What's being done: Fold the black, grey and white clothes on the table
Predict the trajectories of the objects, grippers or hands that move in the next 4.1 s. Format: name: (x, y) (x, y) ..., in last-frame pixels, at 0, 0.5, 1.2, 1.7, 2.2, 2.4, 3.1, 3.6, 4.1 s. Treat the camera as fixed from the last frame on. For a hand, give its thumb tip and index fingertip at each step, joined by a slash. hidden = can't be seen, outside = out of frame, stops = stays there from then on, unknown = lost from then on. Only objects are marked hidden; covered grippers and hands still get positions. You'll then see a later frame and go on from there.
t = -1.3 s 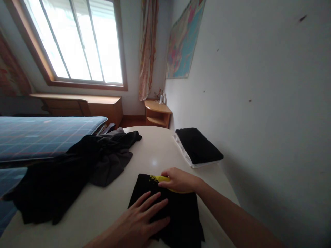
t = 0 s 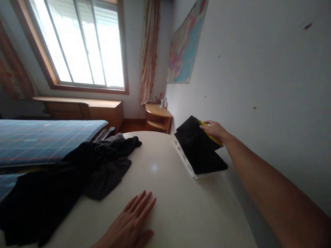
folded black garment with yellow print: (198, 138) (202, 148) (201, 152) (204, 151) stops
black Nike T-shirt: (52, 192) (52, 192) (52, 192) (52, 192) (52, 192) (52, 192) (75, 172) (155, 179) (152, 179)
left hand: (150, 231)/(156, 199) (151, 232)/(157, 200) (151, 232)/(157, 200) (149, 227)/(155, 198) (144, 202)/(149, 186) (130, 178)/(133, 166) (106, 143)/(110, 138) (158, 200)/(159, 163) (140, 160)/(140, 158)
right hand: (199, 127)/(201, 126) (206, 141)/(208, 142) (190, 149)/(192, 144) (200, 159)/(196, 151) (185, 162)/(185, 156) (165, 171)/(166, 163) (163, 175)/(161, 169) (168, 178)/(167, 169) (178, 165)/(175, 162)

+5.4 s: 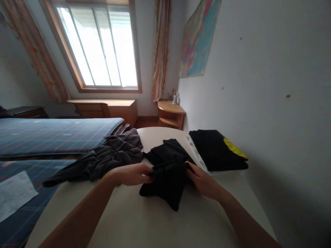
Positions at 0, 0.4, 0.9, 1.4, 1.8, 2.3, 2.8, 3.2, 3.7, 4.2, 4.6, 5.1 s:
black Nike T-shirt: (168, 174) (173, 177) (164, 195) (164, 196) (161, 189) (162, 192) (156, 182) (158, 185) (156, 164) (158, 165) (166, 162) (162, 160)
left hand: (153, 180)/(153, 184) (161, 170)/(162, 170) (154, 158)/(154, 160) unknown
right hand: (183, 167)/(178, 168) (191, 158)/(189, 154) (189, 160)/(186, 155) (182, 176)/(183, 166) (193, 159)/(191, 156) (185, 174)/(181, 169) (187, 168)/(182, 162) (186, 187)/(180, 174) (196, 162)/(189, 159) (172, 181)/(165, 177) (202, 160)/(193, 154) (178, 181)/(175, 177)

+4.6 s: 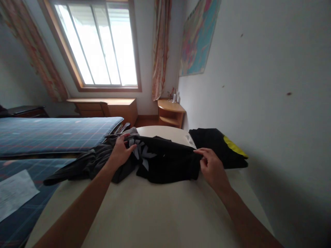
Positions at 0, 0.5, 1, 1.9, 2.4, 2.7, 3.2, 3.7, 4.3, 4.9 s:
black Nike T-shirt: (165, 161) (162, 159) (156, 157) (168, 195) (172, 197) (172, 198) (170, 201) (170, 201) (171, 201) (160, 196)
left hand: (136, 144)/(130, 134) (143, 158)/(140, 137) (132, 146)/(130, 138) (160, 211)/(161, 205) (166, 227)/(167, 217) (161, 199)/(162, 188) (159, 193)/(168, 173) (163, 208)/(171, 198) (165, 215)/(169, 198) (141, 157)/(142, 151)
right hand: (202, 158)/(193, 152) (178, 179)/(175, 175) (192, 159)/(188, 157) (178, 190)/(172, 177) (182, 185)/(176, 175) (187, 184)/(180, 174) (180, 180)/(176, 174) (182, 170)/(178, 169) (183, 169)/(177, 163) (171, 152)/(178, 151)

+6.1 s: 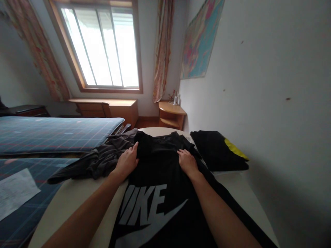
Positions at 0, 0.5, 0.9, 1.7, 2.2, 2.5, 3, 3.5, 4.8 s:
black Nike T-shirt: (161, 193) (159, 193) (167, 194) (156, 200) (159, 201) (160, 197) stops
left hand: (137, 158)/(138, 143) (128, 148)/(131, 142) (167, 181)/(166, 165) (165, 172)/(165, 159) (165, 173)/(160, 164) (168, 168)/(166, 158) (168, 170)/(168, 157) (168, 170)/(170, 157) (172, 175)/(174, 166)
right hand: (180, 156)/(177, 152) (166, 161)/(170, 152) (167, 160)/(172, 151) (161, 187)/(163, 167) (181, 172)/(178, 169) (190, 166)/(196, 166) (194, 154)/(195, 147) (194, 176)/(194, 176) (187, 175)/(187, 164)

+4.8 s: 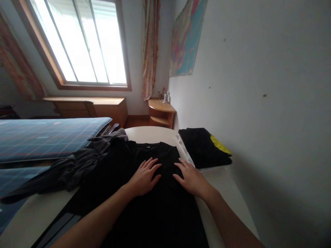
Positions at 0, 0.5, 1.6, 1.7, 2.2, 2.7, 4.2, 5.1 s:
black Nike T-shirt: (146, 200) (147, 200) (143, 197) (143, 197) (141, 198) (140, 198) (144, 198) (145, 198)
left hand: (160, 176)/(162, 166) (156, 161)/(157, 153) (163, 165)/(167, 156) (162, 162)/(166, 154) (163, 168)/(172, 162) (160, 164)/(166, 165) (164, 170)/(165, 159) (164, 166)/(169, 156)
right hand: (174, 175)/(174, 163) (186, 170)/(181, 165) (173, 170)/(170, 163) (169, 172)/(165, 166) (174, 194)/(173, 183) (167, 181)/(166, 177) (183, 169)/(191, 176) (178, 166)/(178, 160)

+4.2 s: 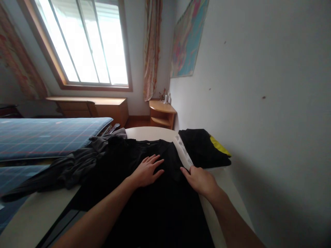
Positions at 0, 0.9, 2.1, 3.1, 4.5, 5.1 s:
black Nike T-shirt: (143, 198) (143, 197) (129, 195) (148, 193) (149, 194) (146, 195)
left hand: (163, 170)/(164, 159) (163, 166)/(169, 156) (152, 158)/(155, 157) (157, 163)/(157, 156) (149, 159)/(150, 148) (146, 161)/(147, 149)
right hand: (182, 169)/(189, 177) (177, 166)/(177, 160) (151, 201)/(152, 179) (170, 174)/(167, 162) (177, 206)/(168, 189) (167, 189)/(162, 186)

